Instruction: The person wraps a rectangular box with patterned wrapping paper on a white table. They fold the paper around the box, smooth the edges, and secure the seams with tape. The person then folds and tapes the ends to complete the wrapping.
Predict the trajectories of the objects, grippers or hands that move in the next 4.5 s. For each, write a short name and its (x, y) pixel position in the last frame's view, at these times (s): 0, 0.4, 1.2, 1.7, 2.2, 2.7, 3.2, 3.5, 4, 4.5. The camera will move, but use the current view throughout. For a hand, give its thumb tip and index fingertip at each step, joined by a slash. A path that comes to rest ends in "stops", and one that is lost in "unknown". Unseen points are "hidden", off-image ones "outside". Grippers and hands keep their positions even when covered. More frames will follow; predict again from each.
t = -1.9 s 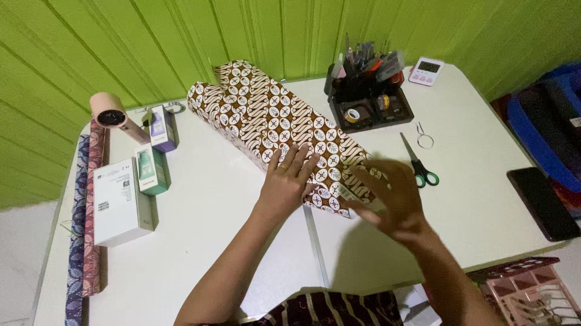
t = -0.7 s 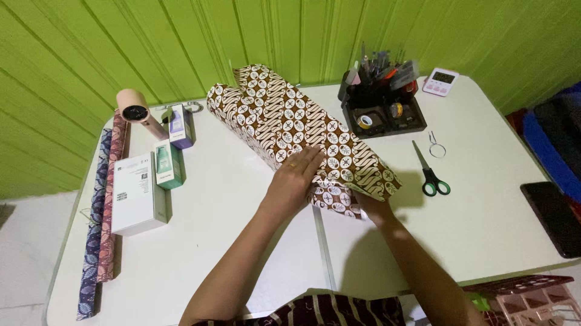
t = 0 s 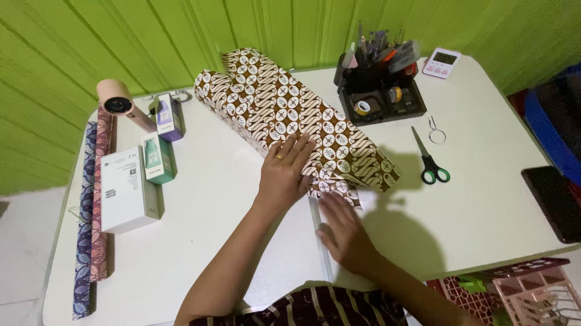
left hand: (306, 177)/(312, 141) (308, 177)/(313, 141) (310, 178)/(300, 148) (309, 180)/(294, 157) (309, 180)/(295, 156) (310, 181)/(295, 157) (316, 180)/(298, 154) (310, 182)/(313, 139) (299, 178)/(306, 146) (296, 173)/(305, 147)
right hand: (319, 230)/(323, 200) (307, 232)/(304, 194) (318, 214)/(316, 182) (312, 223)/(315, 190) (301, 222)/(313, 187) (339, 220)/(350, 189) (370, 213)/(385, 187) (350, 193)/(377, 154) (331, 181)/(340, 168) (307, 176)/(300, 168)

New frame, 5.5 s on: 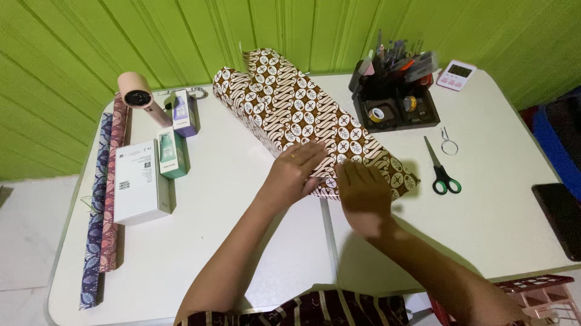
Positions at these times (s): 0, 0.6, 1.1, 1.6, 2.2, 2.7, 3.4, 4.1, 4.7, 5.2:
left hand: (317, 179)/(327, 151) (332, 174)/(339, 152) (328, 172)/(341, 154) (333, 176)/(340, 152) (346, 185)/(345, 155) (343, 183)/(345, 155) (336, 179)/(345, 154) (341, 179)/(350, 153) (344, 182)/(344, 156) (335, 177)/(346, 157)
right hand: (344, 176)/(341, 164) (367, 181)/(362, 168) (394, 185)/(390, 175) (402, 190)/(437, 170) (404, 197)/(390, 182) (394, 189)/(391, 185) (414, 180)/(419, 174) (366, 196)/(368, 163) (381, 176)/(375, 161) (356, 183)/(359, 159)

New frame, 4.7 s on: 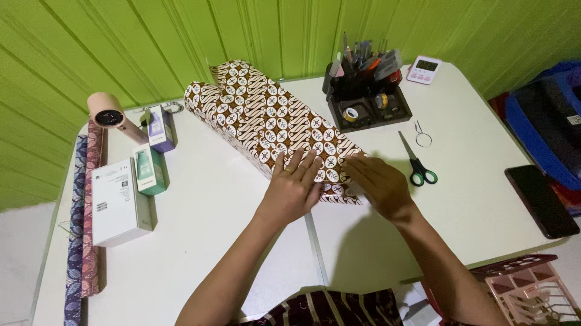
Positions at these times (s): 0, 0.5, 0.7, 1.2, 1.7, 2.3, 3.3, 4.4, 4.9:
left hand: (319, 186)/(317, 160) (310, 181)/(319, 161) (309, 179)/(317, 161) (317, 182)/(321, 163) (311, 181)/(319, 163) (315, 181)/(321, 164) (310, 224)/(304, 204) (301, 218)/(295, 196) (302, 225)/(297, 201)
right hand: (354, 177)/(346, 163) (329, 186)/(329, 162) (334, 176)/(325, 163) (337, 179)/(326, 164) (353, 182)/(343, 166) (387, 185)/(375, 163) (313, 217)/(309, 186) (303, 229)/(308, 197) (350, 227)/(351, 224)

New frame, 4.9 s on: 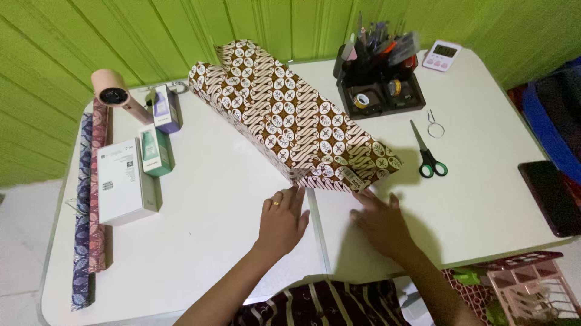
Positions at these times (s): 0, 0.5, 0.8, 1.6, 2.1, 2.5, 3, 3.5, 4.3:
box in brown patterned wrapping paper: (286, 118) (284, 118) (284, 118) (278, 123) (259, 126) (257, 124) stops
left hand: (306, 214)/(301, 189) (316, 170)/(322, 145) (317, 174)/(322, 150) (280, 180)/(290, 166) (236, 186)/(204, 161) (250, 169)/(221, 148) (237, 178)/(240, 171) (259, 206)/(263, 197) (308, 232)/(296, 233)
right hand: (354, 216)/(355, 213) (336, 173)/(337, 149) (352, 169)/(343, 153) (348, 189)/(343, 173) (306, 188)/(304, 153) (298, 185)/(275, 153) (303, 176)/(277, 158) (298, 178)/(275, 159) (297, 175)/(274, 157)

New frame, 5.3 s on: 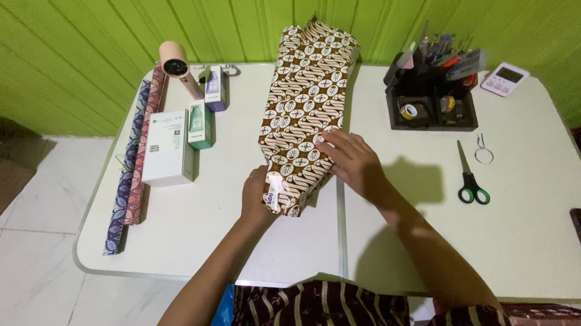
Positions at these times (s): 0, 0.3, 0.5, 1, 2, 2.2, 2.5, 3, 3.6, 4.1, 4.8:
left hand: (294, 189)/(278, 177) (308, 212)/(290, 186) (301, 205)/(304, 191) (301, 202)/(306, 192) (293, 203)/(293, 180) (288, 202)/(294, 188) (294, 202)/(296, 194) (303, 184)/(304, 163) (292, 198)/(298, 177) (316, 195)/(298, 164) (312, 173)/(309, 144)

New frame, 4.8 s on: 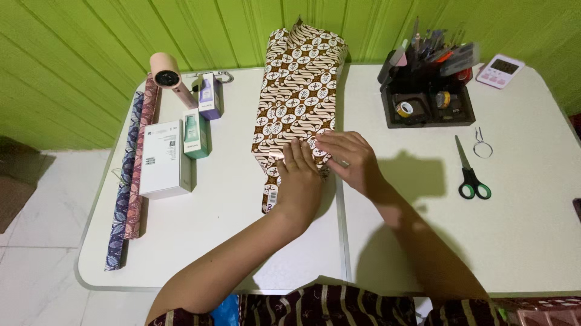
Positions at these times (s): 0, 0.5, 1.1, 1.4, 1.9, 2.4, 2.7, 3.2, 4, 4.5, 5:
left hand: (307, 175)/(302, 146) (292, 189)/(283, 169) (289, 149)/(290, 121) (299, 150)/(307, 126) (264, 148)/(279, 130) (270, 159)/(262, 143) (251, 153)/(272, 148) (252, 158)/(268, 154) (285, 159)/(249, 122) (270, 160)/(260, 128) (269, 163)/(263, 131)
right hand: (326, 162)/(317, 143) (327, 163)/(316, 145) (333, 166)/(327, 143) (335, 169)/(321, 173) (325, 186)/(315, 157) (308, 198)/(298, 195) (318, 202)/(309, 187) (316, 178)/(335, 161) (324, 160)/(314, 132) (334, 150)/(340, 134) (329, 165)/(331, 162)

